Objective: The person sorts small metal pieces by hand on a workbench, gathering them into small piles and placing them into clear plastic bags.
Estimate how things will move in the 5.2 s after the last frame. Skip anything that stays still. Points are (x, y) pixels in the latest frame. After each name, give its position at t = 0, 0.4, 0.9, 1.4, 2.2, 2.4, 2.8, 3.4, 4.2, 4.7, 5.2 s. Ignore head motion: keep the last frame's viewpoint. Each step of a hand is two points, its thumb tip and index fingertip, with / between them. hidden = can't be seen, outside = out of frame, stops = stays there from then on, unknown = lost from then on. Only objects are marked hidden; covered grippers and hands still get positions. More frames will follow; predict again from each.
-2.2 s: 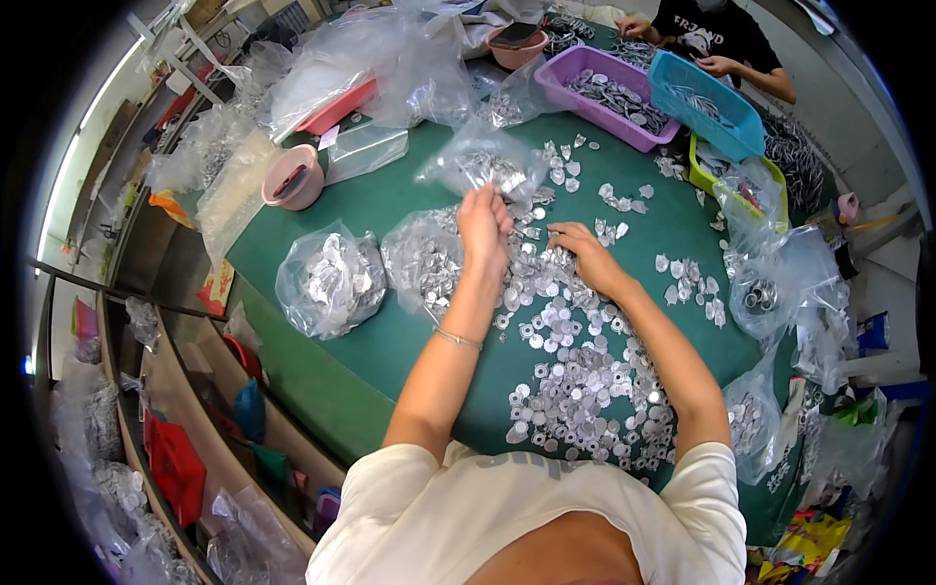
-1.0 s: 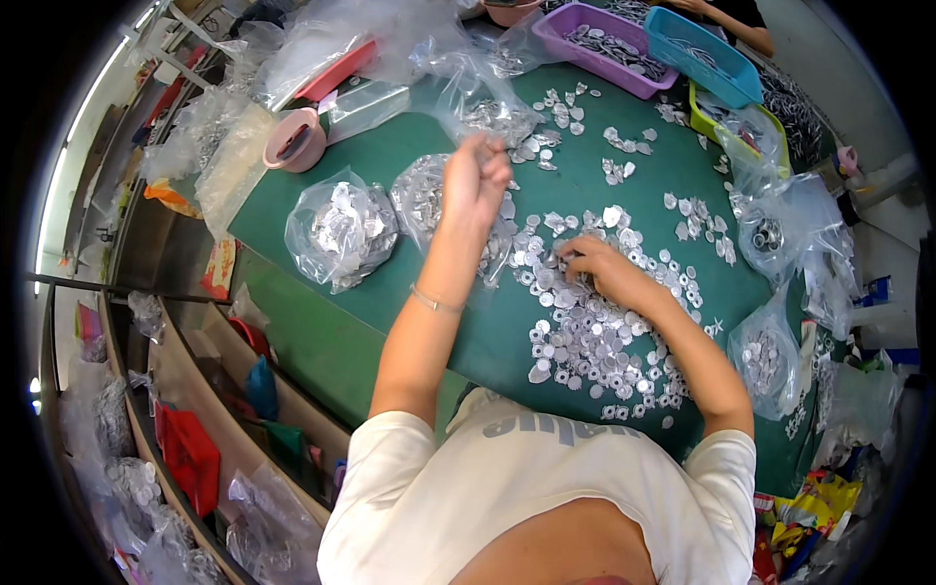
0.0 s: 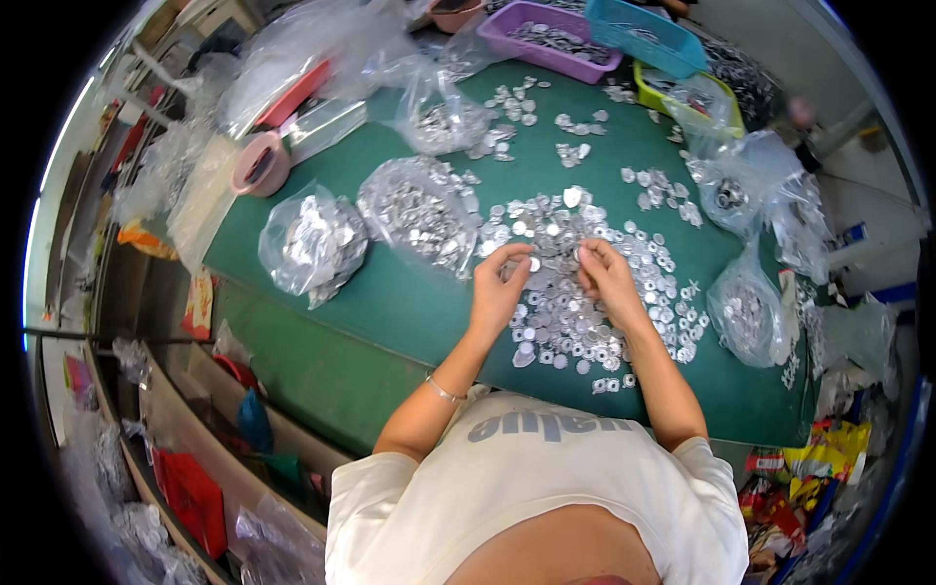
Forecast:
handful of silver metal pieces: hidden hidden hidden hidden (554, 322) (526, 327) (552, 327) hidden hidden hidden hidden
left hand: (532, 262)/(533, 247) (575, 284)/(576, 262) (545, 295)/(549, 280) (543, 290)/(548, 276) (543, 286)/(570, 288) (534, 301)/(554, 298) (537, 302)/(561, 300) (249, 234)/(263, 220) (556, 285)/(565, 254) (545, 215)/(553, 199) (538, 277)/(545, 271)
right hand: (581, 253)/(577, 247) (644, 237)/(634, 239) (708, 225)/(692, 216) (621, 273)/(616, 271) (588, 297)/(582, 304) (610, 287)/(604, 304) (544, 302)/(542, 297) (589, 290)/(579, 282) (581, 280)/(575, 264) (590, 225)/(595, 215) (628, 259)/(628, 249)

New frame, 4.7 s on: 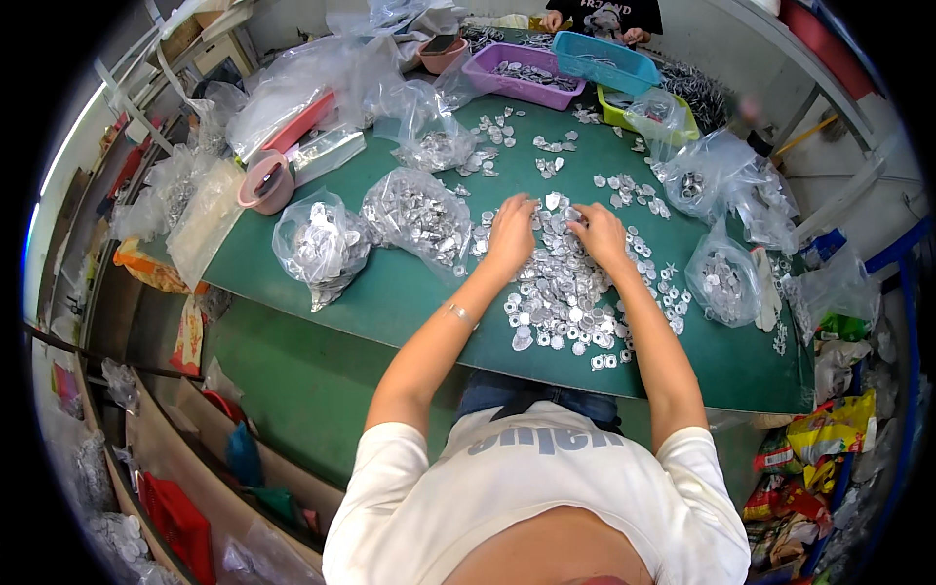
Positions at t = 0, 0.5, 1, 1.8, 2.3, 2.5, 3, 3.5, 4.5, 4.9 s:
left hand: (532, 220)/(538, 205) (530, 275)/(535, 269) (531, 301)/(540, 286) (524, 321)/(528, 291) (506, 292)/(515, 279) (440, 240)/(427, 226) (447, 263)/(435, 236) (437, 244)/(434, 230) (537, 298)/(547, 276) (537, 282)/(538, 259)
right hand: (572, 228)/(576, 219) (609, 254)/(608, 246) (612, 244)/(607, 237) (600, 297)/(604, 291) (586, 298)/(583, 291) (585, 307)/(579, 308) (595, 305)/(588, 305) (593, 304)/(585, 306) (629, 287)/(625, 279) (608, 278)/(617, 264)

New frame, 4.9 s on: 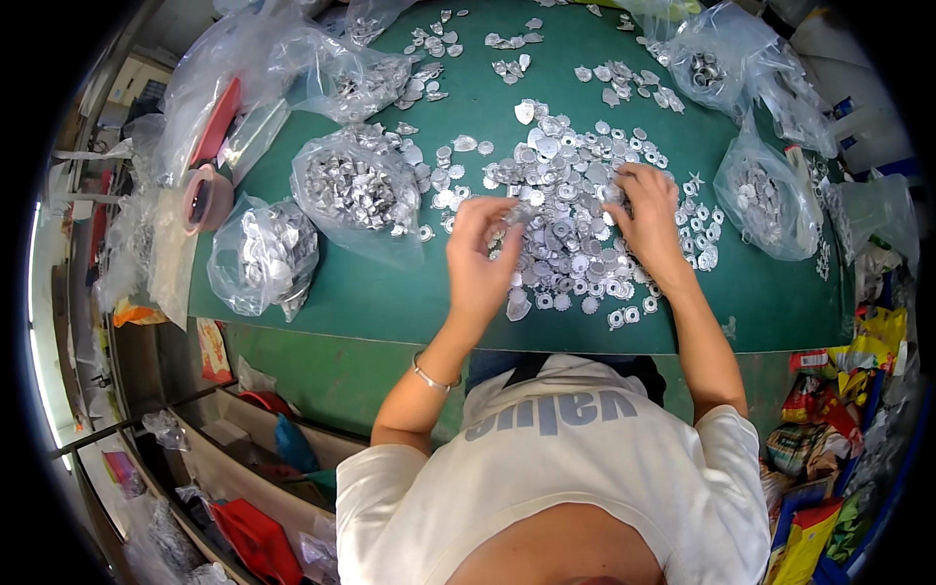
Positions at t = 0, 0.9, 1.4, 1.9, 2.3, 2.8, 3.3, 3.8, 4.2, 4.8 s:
left hand: (518, 232)/(513, 202) (515, 286)/(522, 252) (539, 265)/(538, 240) (529, 278)/(524, 260) (510, 279)/(513, 261) (476, 235)/(492, 201) (491, 229)/(494, 204) (465, 259)/(466, 240) (481, 225)/(491, 196) (457, 234)/(466, 210)
right hand: (614, 202)/(623, 183) (588, 240)/(585, 206) (562, 254)/(559, 227) (549, 270)/(551, 240) (555, 266)/(551, 241) (517, 221)/(531, 203) (528, 196)/(533, 192) (499, 237)/(508, 216) (500, 236)/(512, 211) (515, 216)/(525, 205)

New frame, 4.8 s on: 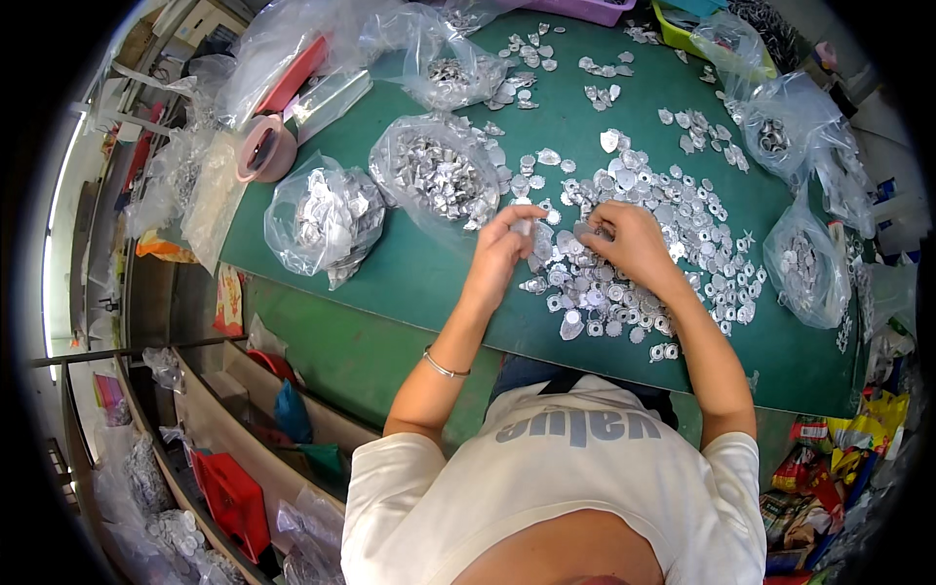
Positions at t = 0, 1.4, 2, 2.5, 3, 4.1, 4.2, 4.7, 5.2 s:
handful of silver metal pieces: (522, 231) (516, 241) (530, 231) (544, 222) (548, 299) (586, 345) (592, 354) (593, 339) (565, 334)
left hand: (528, 240)/(541, 220) (530, 224)/(535, 231) (543, 247)/(525, 230) (554, 230)/(549, 223) (562, 266)/(572, 284) (602, 314)/(630, 330) (604, 310)/(630, 325) (612, 316)/(625, 314) (567, 292)/(584, 324)
right hand: (585, 236)/(596, 227) (663, 205)/(641, 202) (606, 267)/(606, 256) (618, 262)/(619, 247) (634, 272)/(635, 257) (670, 265)/(656, 266) (628, 317)/(619, 308) (656, 227)/(658, 202) (582, 302)/(568, 274)

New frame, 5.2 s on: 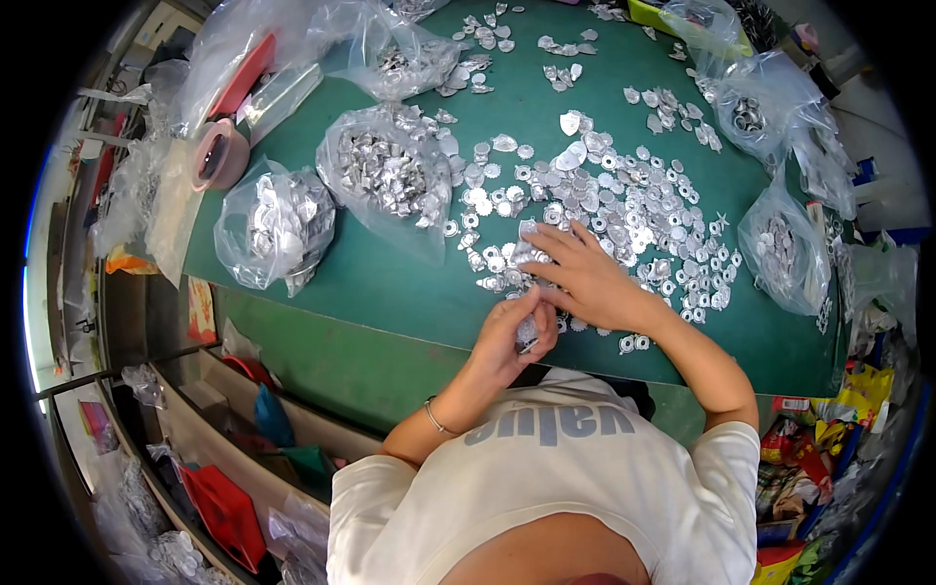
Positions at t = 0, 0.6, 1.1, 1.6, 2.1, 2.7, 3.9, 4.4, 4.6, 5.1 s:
handful of silver metal pieces: (526, 331) (519, 315) (536, 314) (531, 206) (553, 212) (564, 209) (555, 205) (560, 217) stops
left hand: (527, 287)/(546, 319) (520, 286)/(551, 272) (534, 266)/(546, 295) (543, 173)/(563, 170) (560, 178)/(582, 187) (559, 178)/(582, 177) (541, 165)/(571, 171) (559, 200)/(582, 187) (539, 175)/(571, 178) (563, 192)/(574, 178)
right hand: (545, 294)/(528, 266) (579, 176)/(577, 162) (587, 166)/(584, 140) (581, 163)/(576, 144) (574, 148)/(577, 134) (593, 141)/(601, 125) (582, 136)/(581, 141) (520, 147)/(516, 132) (531, 129)/(529, 126) (523, 93)/(523, 66)

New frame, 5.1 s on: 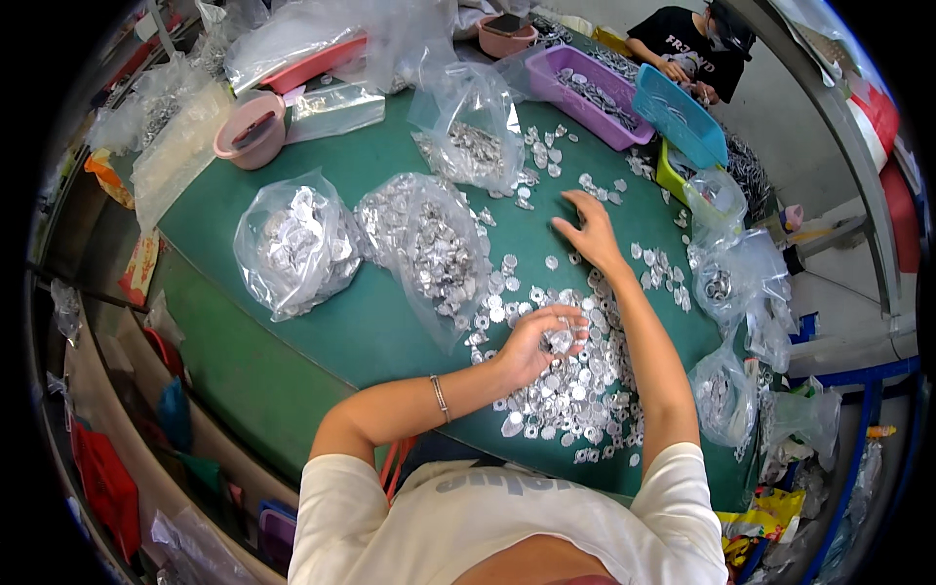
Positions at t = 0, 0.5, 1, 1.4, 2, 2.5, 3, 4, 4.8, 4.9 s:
handful of silver metal pieces: (560, 339) (555, 345) (553, 350) (559, 374) (555, 390) (550, 399) (529, 306) (538, 322) (545, 318) (546, 319)
left hand: (567, 322)/(577, 312) (562, 317)/(574, 329) (570, 321)/(573, 342) (591, 344)/(571, 369) (597, 360)/(572, 386) (596, 374)/(568, 397) (539, 261)/(540, 291) (559, 289)/(562, 291) (560, 322)/(568, 312) (561, 340)/(572, 328)
right hand: (554, 221)/(563, 196) (526, 252)/(519, 230) (513, 292)/(499, 261) (498, 277)/(489, 240) (526, 327)/(512, 298) (595, 373)/(587, 360) (564, 304)/(563, 289) (581, 312)/(587, 300) (600, 372)/(605, 359) (618, 365)/(617, 356)

